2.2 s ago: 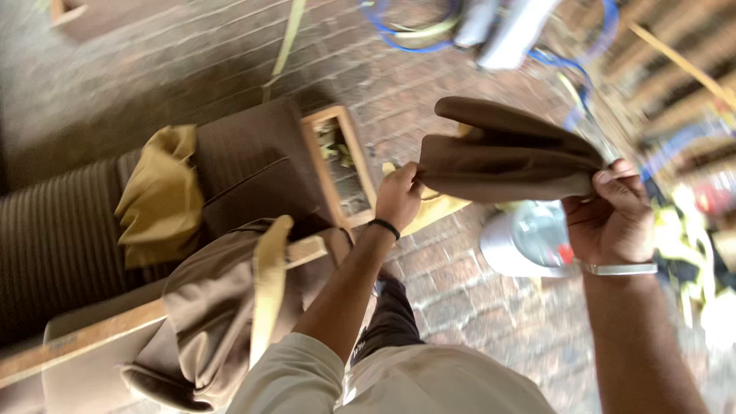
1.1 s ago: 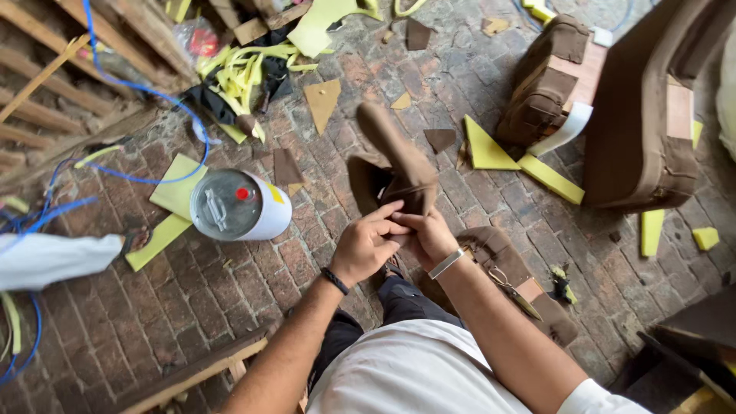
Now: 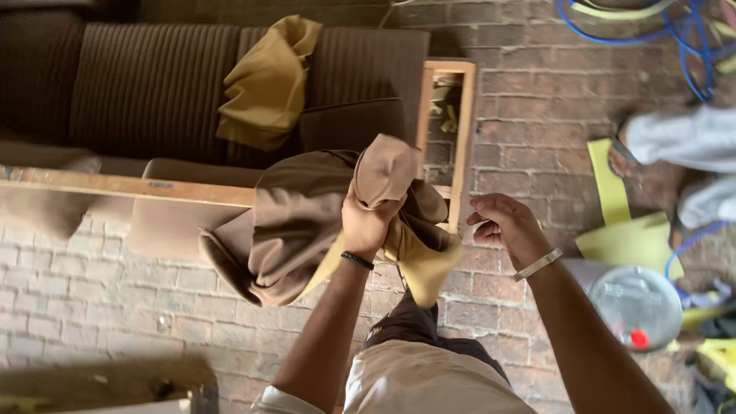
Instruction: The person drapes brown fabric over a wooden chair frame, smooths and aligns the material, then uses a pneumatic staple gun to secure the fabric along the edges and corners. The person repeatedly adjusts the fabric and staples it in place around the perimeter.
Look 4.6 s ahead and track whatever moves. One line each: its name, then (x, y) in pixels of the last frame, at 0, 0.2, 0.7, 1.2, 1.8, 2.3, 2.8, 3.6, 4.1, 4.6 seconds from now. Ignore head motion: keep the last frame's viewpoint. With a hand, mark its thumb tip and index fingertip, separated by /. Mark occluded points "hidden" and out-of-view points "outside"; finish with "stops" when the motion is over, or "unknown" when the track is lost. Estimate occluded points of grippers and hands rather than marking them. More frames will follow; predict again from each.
brown fabric cover with tan backing: (403, 213) (395, 195) (321, 221) (349, 272) (411, 365) outside outside outside outside outside
brown rectangular padded panel: (352, 129) (352, 129) (352, 129) (375, 149) (411, 238) outside outside outside outside outside
left hand: (401, 196)/(380, 174) (367, 178)/(341, 161) (308, 212)/(286, 190) (340, 272)/(305, 256) (409, 370)/(387, 346) outside outside outside outside outside
right hand: (484, 208)/(475, 206) (455, 166)/(449, 168) (417, 154)/(425, 160) (407, 152)/(413, 149) (493, 256)/(499, 225) outside outside outside outside outside

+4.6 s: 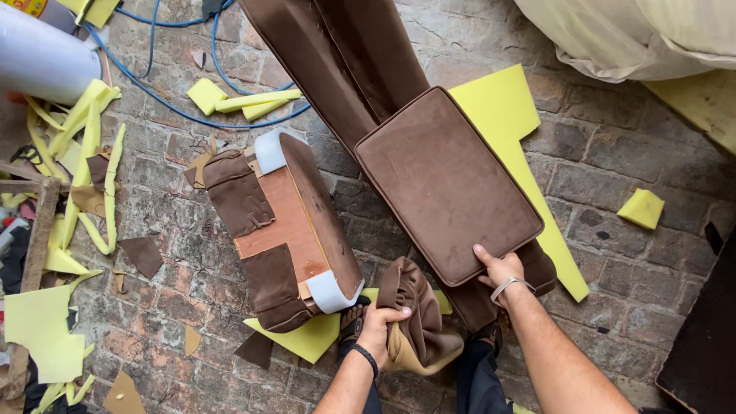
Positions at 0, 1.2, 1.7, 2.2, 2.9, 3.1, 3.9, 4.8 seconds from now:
brown fabric cover with tan backing: (414, 320) (451, 278) (458, 279) (456, 261) (357, 213) (356, 208) (344, 388) outside
brown rectangular padded panel: (449, 184) (453, 180) (450, 173) (451, 175) (436, 197) (434, 192) (421, 224) (421, 224)
left hand: (404, 310)/(409, 293) (461, 276)/(437, 244) (471, 279)/(443, 245) (454, 275)/(410, 225) (421, 227)/(409, 177) (421, 225)/(408, 176) (335, 399)/(330, 326) outside
right hand: (475, 245)/(487, 248) (495, 209)/(528, 169) (503, 220)/(526, 171) (505, 215)/(541, 160) (448, 190)/(429, 163) (444, 192)/(429, 162) (433, 395)/(441, 376) outside

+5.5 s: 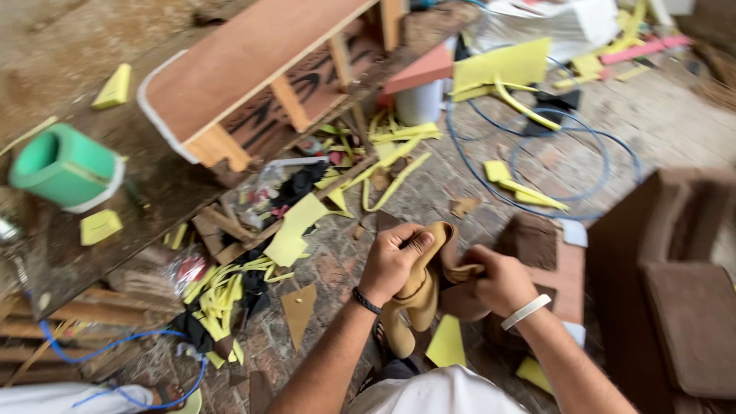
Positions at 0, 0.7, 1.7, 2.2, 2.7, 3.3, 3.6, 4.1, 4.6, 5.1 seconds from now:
brown fabric cover with tan backing: (435, 282) (335, 152) (254, 33) outside (245, 69) (257, 44) (237, 47) (258, 78) outside outside
left hand: (434, 237)/(437, 236) (181, 224)/(181, 213) (28, 48)/(27, 42) (7, 69)/(2, 42) (153, 173)/(152, 153) (205, 129)/(203, 139) (204, 60)/(189, 74) (242, 63)/(210, 55) (200, 15)/outside (277, 28)/(251, 27)
right hand: (479, 282)/(471, 264) (350, 8)/(345, 5) outside outside (352, 14)/(348, 6) (351, 40)/(339, 21) (284, 96)/(254, 86) (231, 41)/(254, 42) outside (345, 32)/(343, 40)

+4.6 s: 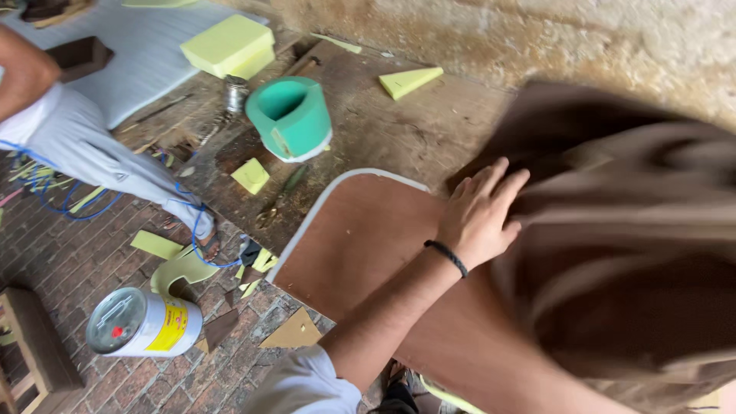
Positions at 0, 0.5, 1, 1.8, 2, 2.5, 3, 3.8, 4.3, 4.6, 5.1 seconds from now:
brown fabric cover with tan backing: (615, 241) (651, 352) (643, 346) (426, 271) (418, 248) (429, 261) (426, 249) (416, 256) (435, 272) (430, 250) (422, 238)
left hand: (512, 229)/(514, 178) (554, 319)/(541, 271) (571, 287)/(570, 285) (320, 213)/(325, 188) (318, 207)/(318, 179) (374, 198)/(372, 187) (356, 173)/(351, 175) (352, 197)/(355, 218) (346, 251)/(349, 261) (281, 247)/(299, 245) (297, 275)/(297, 266)
right hand: (606, 252)/(599, 245) (613, 387)/(601, 379) (606, 398)/(594, 365) (435, 246)/(436, 228) (451, 200)/(458, 189) (435, 210)/(434, 193) (413, 162)/(411, 152) (403, 174)/(405, 179) (454, 198)/(456, 206) (471, 204)/(488, 212) (441, 227)/(450, 206)

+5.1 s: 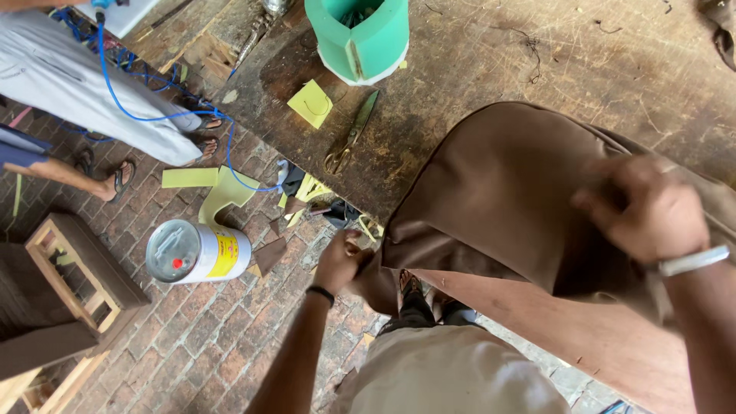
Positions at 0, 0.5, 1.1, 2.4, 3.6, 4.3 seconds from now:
brown fabric cover with tan backing: (541, 213) (573, 223) (605, 226) (583, 243) (572, 229) (561, 230)
left hand: (369, 244)/(365, 231) (377, 263)/(398, 257) (363, 258)/(376, 256) (548, 205)/(547, 161) (404, 255)/(375, 218) (364, 234)/(364, 227)
right hand: (577, 204)/(589, 173) (626, 284)/(609, 258) (630, 271)/(621, 254) (542, 148)/(543, 118) (417, 184)/(431, 131) (424, 183)/(437, 130)

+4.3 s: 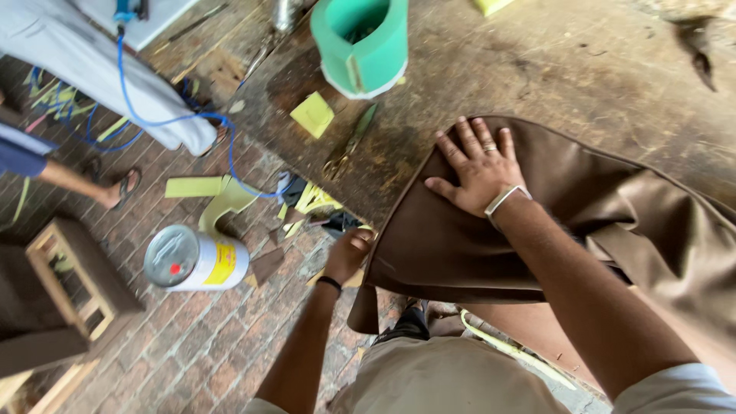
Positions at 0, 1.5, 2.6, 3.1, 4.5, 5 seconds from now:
brown fabric cover with tan backing: (563, 230) (643, 251) (720, 284) outside (662, 299) (663, 306)
left hand: (367, 235)/(368, 229) (547, 227)/(573, 209) (682, 277)/(666, 243) (699, 299)/(677, 244) outside outside
right hand: (429, 180)/(442, 131) outside outside outside outside outside

